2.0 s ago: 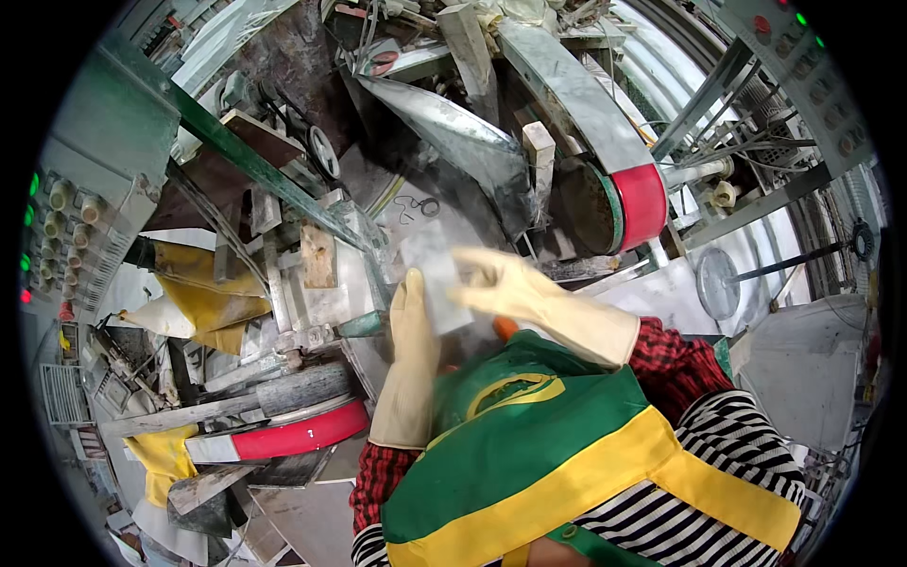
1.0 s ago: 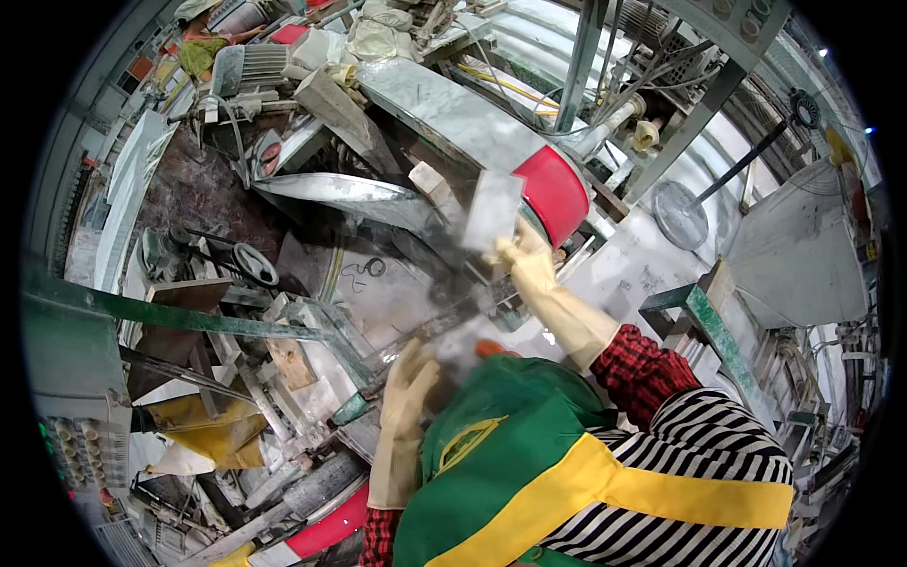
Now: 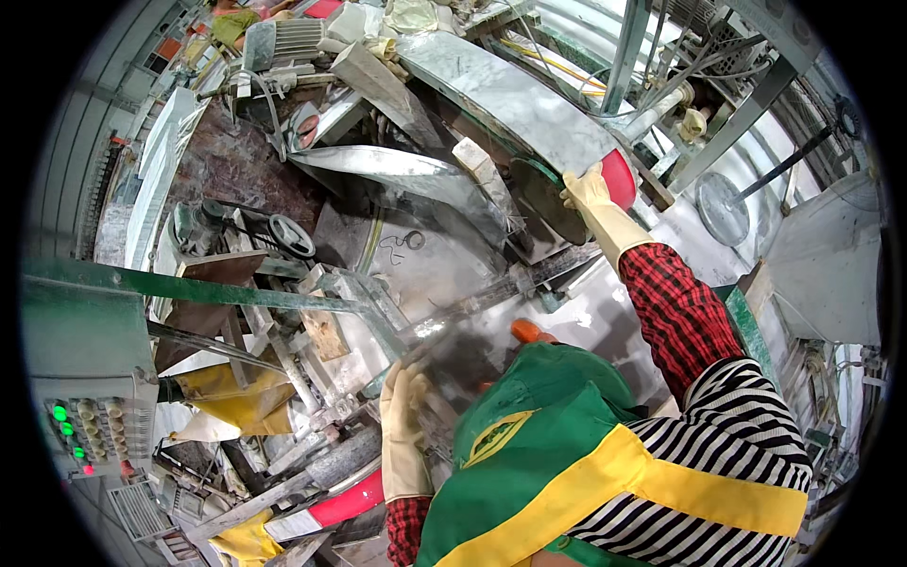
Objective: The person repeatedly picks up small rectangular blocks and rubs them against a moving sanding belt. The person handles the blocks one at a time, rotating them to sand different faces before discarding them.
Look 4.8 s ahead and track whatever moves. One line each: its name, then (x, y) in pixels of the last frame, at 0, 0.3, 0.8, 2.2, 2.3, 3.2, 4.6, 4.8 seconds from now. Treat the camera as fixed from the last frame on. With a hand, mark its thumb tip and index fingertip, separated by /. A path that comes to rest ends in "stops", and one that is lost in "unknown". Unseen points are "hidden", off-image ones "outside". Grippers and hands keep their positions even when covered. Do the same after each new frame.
small white rectangular stone tile: hidden hidden (288, 542) (288, 542) (288, 542) (309, 527) (393, 406) (386, 401)
left hand: (402, 375)/(400, 364) (340, 422)/(336, 418) (361, 460)/(332, 468) (374, 454)/(341, 462) (360, 458)/(331, 464) (329, 493)/(321, 509) (404, 355)/(415, 341) (399, 353)/(411, 336)
right hand: (566, 173)/(590, 168) (597, 157)/(613, 150) (573, 219)/(577, 203) (543, 282)/(539, 270) (542, 285)/(538, 272) (543, 284)/(538, 273) (397, 323)/(416, 324) (404, 332)/(414, 312)

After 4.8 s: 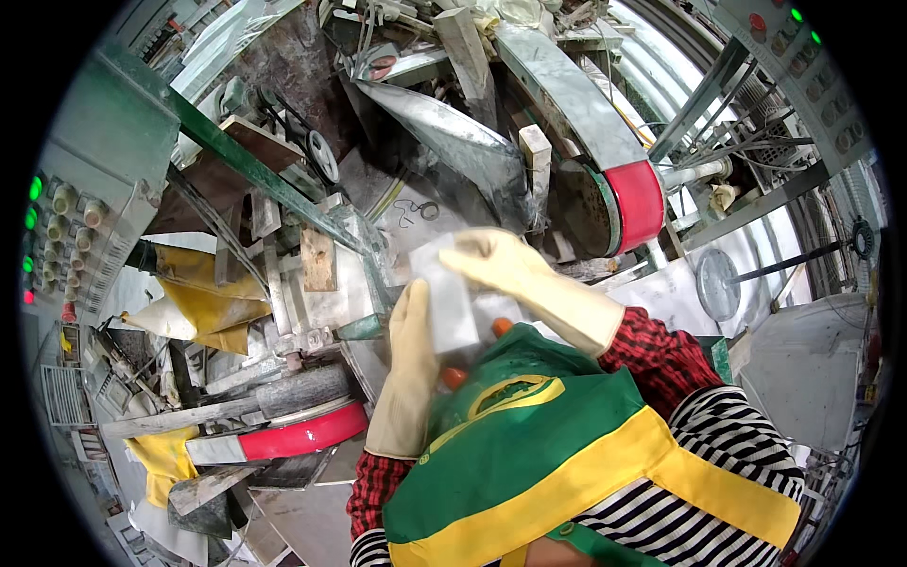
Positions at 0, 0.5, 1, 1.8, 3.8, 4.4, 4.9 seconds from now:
small white rectangular stone tile: (445, 293) (490, 250) (604, 184) (637, 175) hidden hidden hidden
left hand: (421, 284)/(432, 276) (452, 267)/(446, 250) (519, 304)/(505, 275) (420, 320)/(414, 310) (324, 396)/(281, 396) (331, 399)/(290, 397) (253, 416)/(223, 435)
right hand: (443, 259)/(450, 250) (497, 284)/(476, 261) (586, 211)/(590, 195) (610, 185)/(622, 187) (545, 292)/(544, 279) (542, 303)/(536, 290) (543, 292)/(536, 281)

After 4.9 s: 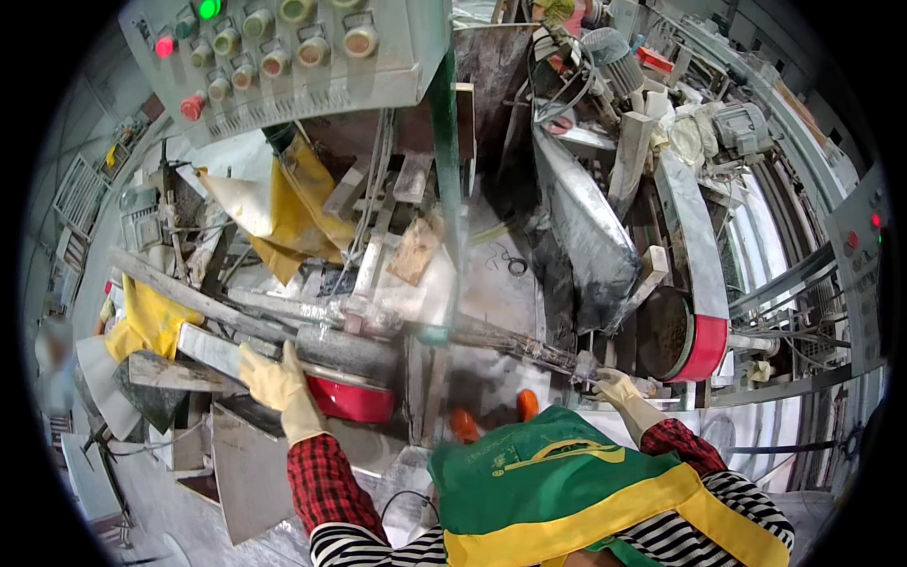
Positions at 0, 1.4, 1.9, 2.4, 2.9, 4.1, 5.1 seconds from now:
small white rectangular stone tile: (261, 369) (567, 337) (575, 350) (607, 338) (662, 322) (701, 308) hidden
left hand: (286, 348)/(242, 346) (545, 330)/(529, 298) (551, 326)/(549, 315) (596, 329)/(589, 294) (617, 372)/(608, 340) (324, 323)/(298, 313) (348, 370)/(304, 359)
right hand: (596, 383)/(592, 372) (571, 349)/(573, 313) (597, 316)/(598, 295) (608, 363)/(600, 329) (660, 339)/(661, 319) (679, 349)/(683, 341) (578, 370)/(576, 353)

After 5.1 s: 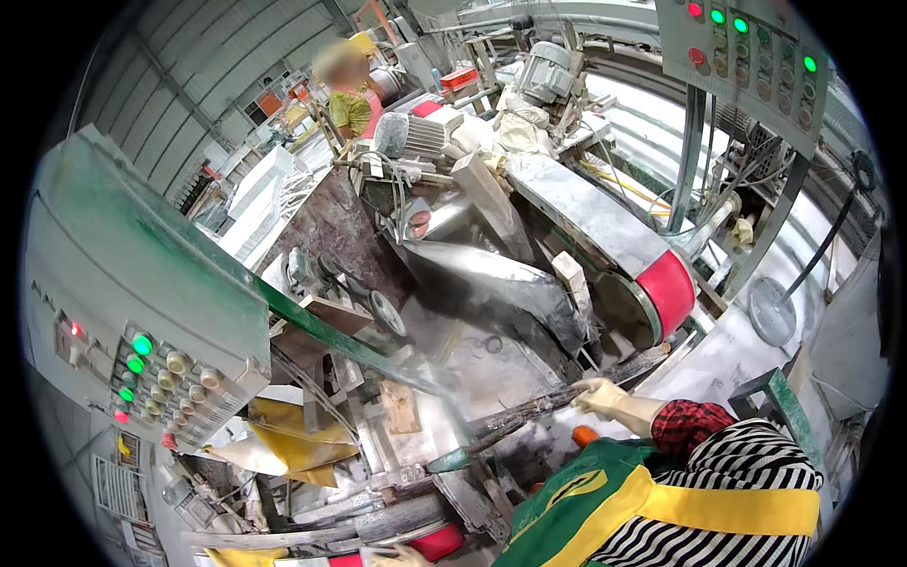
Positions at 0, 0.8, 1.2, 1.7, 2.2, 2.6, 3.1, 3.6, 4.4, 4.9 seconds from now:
small white rectangular stone tile: (383, 558) (516, 402) (532, 402) (545, 392) (591, 340) (646, 269) (645, 270) (648, 263) hidden hidden
left hand: (406, 529)/(370, 540) (500, 397)/(510, 391) (515, 392)/(529, 389) (541, 396)/(541, 382) (587, 411)/(577, 388) (524, 434)/(516, 421) (510, 441)/(504, 433) (384, 516)/(358, 512) (382, 528)/(362, 534) (356, 541)/(337, 557)
right hand: (581, 399)/(572, 386) (534, 403)/(523, 364) (538, 362)/(539, 343) (567, 403)/(553, 374) (605, 344)/(602, 322) (645, 281)/(657, 262) (640, 276)/(650, 269) (650, 398)/(652, 383) (611, 380)/(604, 369) (636, 355)/(627, 343)

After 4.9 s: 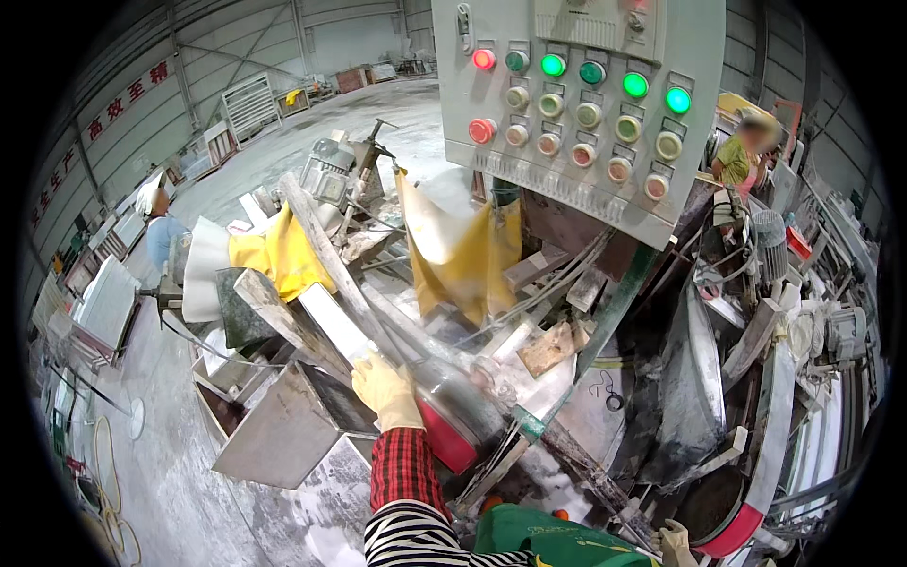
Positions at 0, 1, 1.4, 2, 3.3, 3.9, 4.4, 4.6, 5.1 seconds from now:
small white rectangular stone tile: (368, 360) (646, 464) (638, 479) (661, 476) (732, 502) (733, 500) hidden hidden hidden
left hand: (402, 368)/(369, 354) (633, 468)/(627, 429) (633, 456)/(635, 467) (656, 466)/(656, 459) (590, 464)/(580, 448) (465, 387)/(456, 363) (429, 405)/(409, 384) (436, 414)/(415, 392) (395, 366)/(366, 354)
right hand: (658, 533)/(664, 520) (654, 468)/(659, 444) (675, 452)/(666, 454) (669, 489)/(679, 464) (727, 501)/(733, 516) (684, 536)/(696, 542) (621, 564)/(618, 563) (633, 519)/(636, 511) (654, 508)/(656, 499)

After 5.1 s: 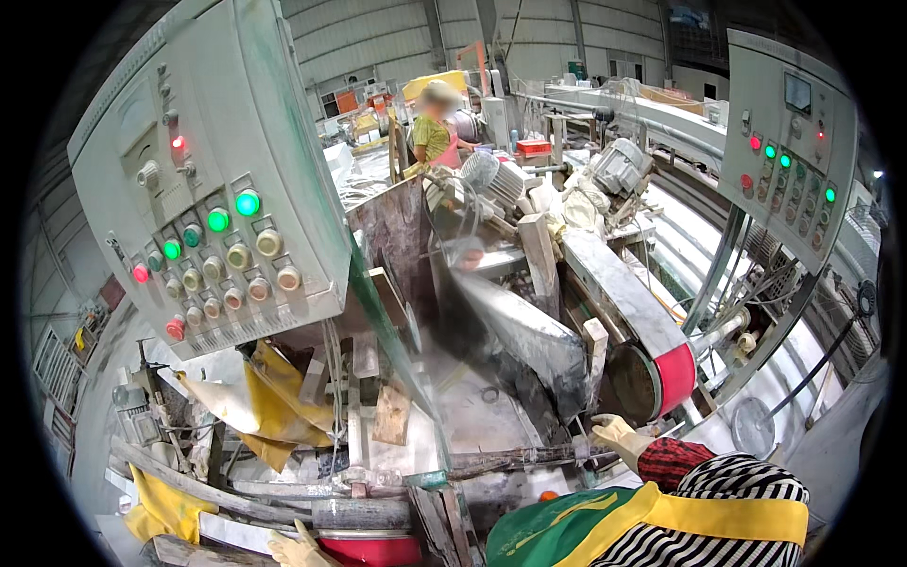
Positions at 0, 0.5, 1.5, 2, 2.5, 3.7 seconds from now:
small white rectangular stone tile: (288, 546) (316, 547) (517, 433) (530, 438) (552, 417) (660, 350)
left hand: (299, 526)/(275, 534) (320, 531)/(301, 529) (499, 438)/(504, 436) (508, 433)/(520, 435) (539, 432)/(538, 425) (507, 468)/(499, 464)
right hand: (593, 429)/(589, 420) (592, 451)/(591, 445) (525, 442)/(515, 411) (536, 402)/(535, 389) (562, 439)/(546, 420) (646, 367)/(662, 356)

